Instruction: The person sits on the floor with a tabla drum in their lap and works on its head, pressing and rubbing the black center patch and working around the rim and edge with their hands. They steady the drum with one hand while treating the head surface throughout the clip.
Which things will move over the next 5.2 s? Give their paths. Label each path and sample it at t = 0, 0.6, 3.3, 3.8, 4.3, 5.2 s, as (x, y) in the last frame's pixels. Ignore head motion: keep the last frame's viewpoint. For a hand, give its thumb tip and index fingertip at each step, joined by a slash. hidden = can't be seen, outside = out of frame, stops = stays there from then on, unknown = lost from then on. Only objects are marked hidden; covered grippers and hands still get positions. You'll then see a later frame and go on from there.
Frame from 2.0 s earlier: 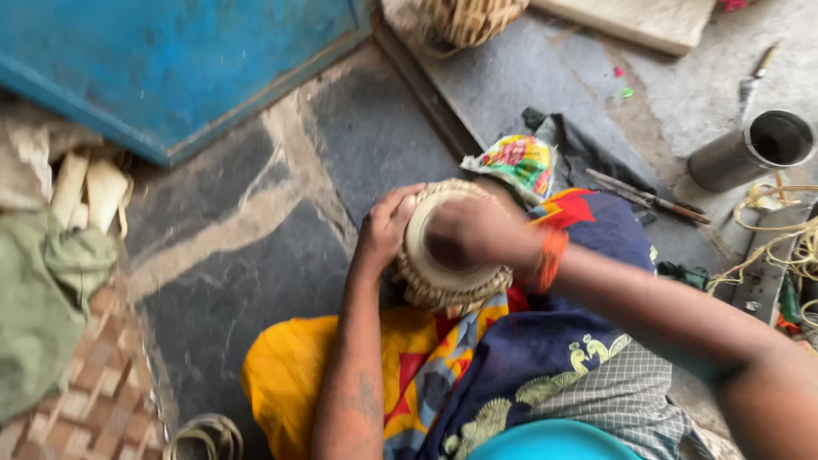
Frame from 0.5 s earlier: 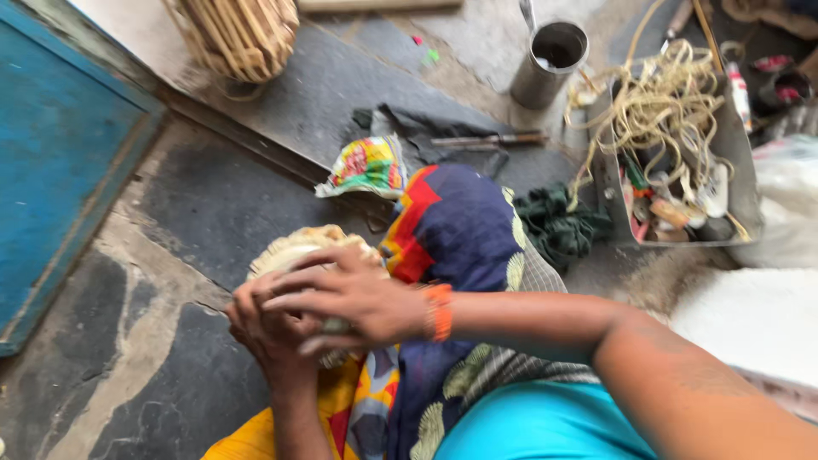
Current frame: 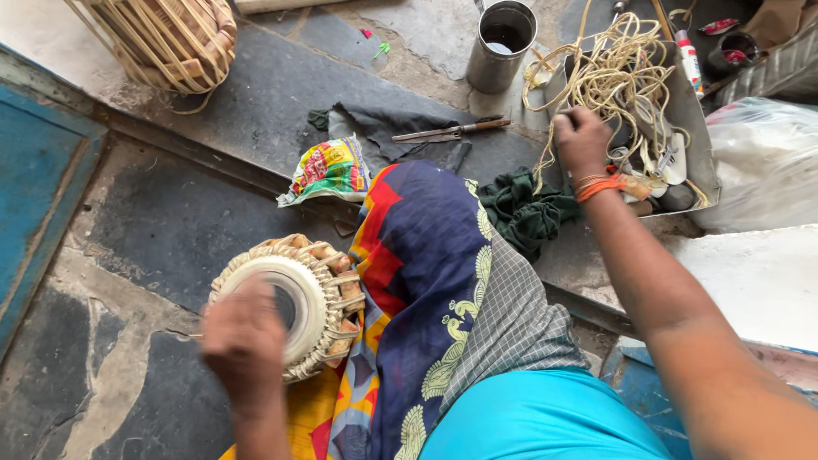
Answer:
small tabla drum with black center patch: (286, 307) (283, 292) (268, 361) (269, 327) (269, 304) (270, 292)
left hand: (248, 281)/(240, 273) (253, 257)/(245, 255) (198, 352)/(185, 355) (252, 307)/(234, 307) (339, 260)/(329, 259) (298, 252)/(273, 249)
right hand: (555, 113)/(560, 112) (575, 173)/(590, 173) unknown

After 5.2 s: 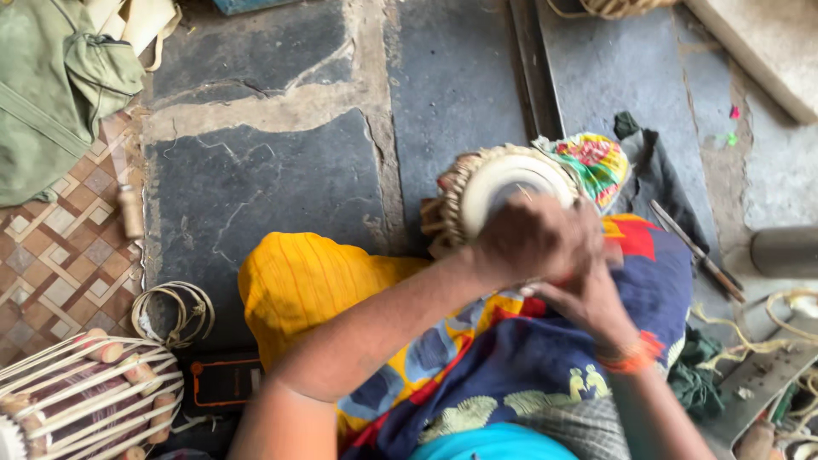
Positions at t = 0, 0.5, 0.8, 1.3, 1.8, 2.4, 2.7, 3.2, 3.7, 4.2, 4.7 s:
small tabla drum with black center patch: (505, 204) (509, 205) (511, 203) (513, 208) (504, 196) (496, 191) (485, 190) (474, 188) (481, 195) stops
left hand: (585, 217)/(565, 191) (583, 145)/(559, 126) (585, 153)/(563, 135) (579, 157)/(560, 143) (565, 185)/(547, 173) (580, 142)/(570, 140) (572, 116)/(552, 111) (553, 95)/(530, 100) (570, 112)/(533, 111) (568, 123)/(534, 116) (581, 146)/(557, 132)
right hand: (536, 281)/(582, 202) (499, 270)/(566, 179) (499, 266)/(561, 177) (505, 268)/(574, 170) (506, 272)/(560, 174) (495, 254)/(554, 155) (485, 243)/(553, 143) (474, 237)/(537, 133) (482, 248)/(546, 143) (485, 255)/(551, 152) (490, 263)/(547, 166)

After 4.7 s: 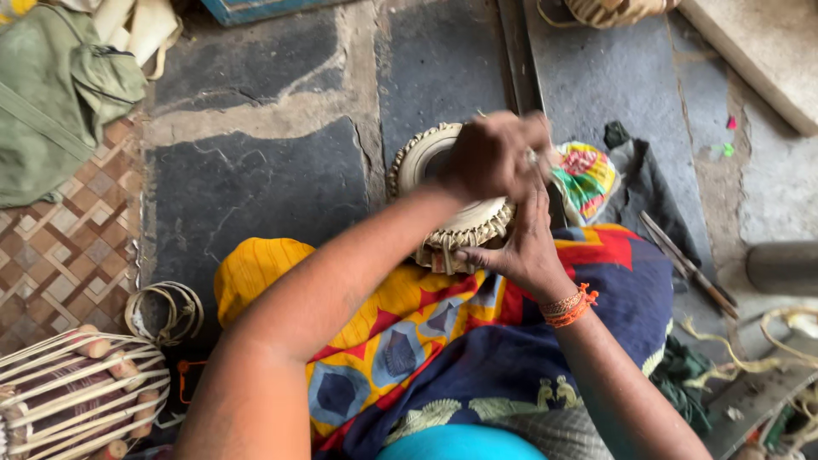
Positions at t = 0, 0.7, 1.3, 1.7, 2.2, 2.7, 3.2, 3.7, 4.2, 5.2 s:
small tabla drum with black center patch: (452, 195) (475, 243) (495, 229) (479, 234) (482, 236) (477, 227) (478, 233) (476, 232) (483, 223) (484, 229)
small black polishing stone: hidden (505, 208) (504, 189) (503, 177) (502, 163) hidden hidden hidden hidden hidden
left hand: (546, 144)/(523, 129) (531, 165)/(527, 108) (464, 159)/(475, 151) (444, 158)/(436, 148) (447, 169)/(461, 157) (447, 168)/(452, 154) (451, 164)/(466, 155) stops
right hand: (459, 259)/(515, 163) (482, 215)/(512, 190) (475, 227)/(478, 210) (482, 185)/(486, 163) (462, 243)/(468, 218) (471, 208)/(469, 182) (469, 234)/(482, 215) (461, 229)/(468, 198) (460, 245)/(461, 217) (452, 248)/(458, 227)

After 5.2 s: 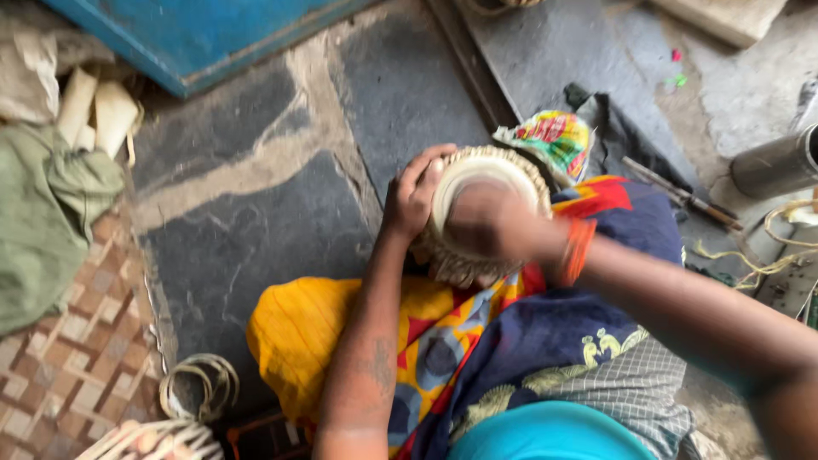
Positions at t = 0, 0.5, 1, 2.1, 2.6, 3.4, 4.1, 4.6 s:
small black polishing stone: hidden hidden hidden hidden (473, 164) (464, 161) (455, 158) hidden
left hand: (437, 161)/(449, 149) (436, 163)/(449, 150) (439, 161)/(449, 149) (438, 164)/(452, 153) (438, 162)/(448, 150) (417, 159)/(416, 161) (429, 166)/(433, 150) (430, 163)/(430, 143)
right hand: (459, 240)/(460, 219) (465, 233)/(454, 214) (459, 211)/(461, 194) (461, 247)/(452, 227) (460, 211)/(459, 187) (436, 243)/(427, 220) (429, 205)/(437, 189) (431, 241)/(444, 224)

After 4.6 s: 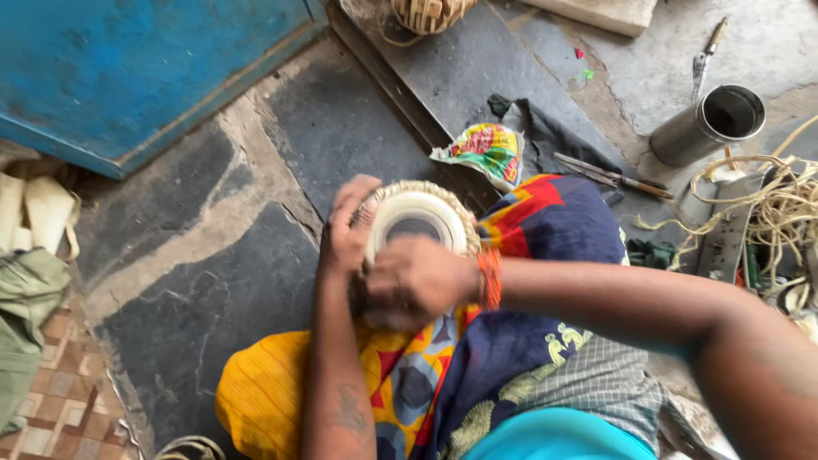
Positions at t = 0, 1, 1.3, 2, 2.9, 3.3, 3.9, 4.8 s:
small tabla drum with black center patch: (414, 240) (418, 244) (420, 240) (422, 242) (422, 243) (427, 252) (429, 252) (423, 246)
left hand: (367, 201)/(365, 181) (368, 197)/(375, 181) (368, 197)/(375, 181) (366, 198)/(374, 180) (375, 199)/(381, 184) (374, 203)/(386, 190) (363, 198)/(397, 194) (395, 199)/(397, 183)
right hand: (377, 278)/(386, 259) (387, 250)/(391, 234) (394, 219)/(391, 203) (388, 251)/(392, 232) (401, 269)/(402, 250) (398, 261)/(392, 240) (395, 284)/(382, 266) (411, 278)/(412, 264)

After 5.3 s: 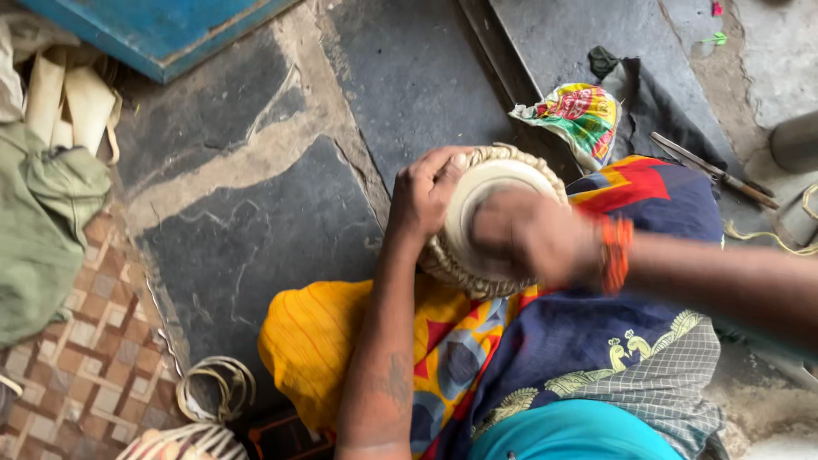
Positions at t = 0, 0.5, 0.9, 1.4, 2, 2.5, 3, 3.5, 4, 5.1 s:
left hand: (459, 156)/(466, 149) (464, 161)/(473, 154) (461, 162)/(470, 155) (456, 156)/(465, 152) (476, 159)/(480, 146) (479, 152)/(489, 142) (479, 152)/(479, 151) (477, 152)/(480, 150) (445, 148)/(447, 150) (472, 151)/(484, 148)
right hand: (493, 234)/(495, 221) (484, 257)/(493, 240) (465, 267)/(463, 249) (454, 264)/(458, 245) (469, 263)/(475, 247) (493, 251)/(485, 233) (482, 247)/(483, 232) (471, 268)/(481, 256) (447, 261)/(457, 241) (504, 228)/(499, 209)

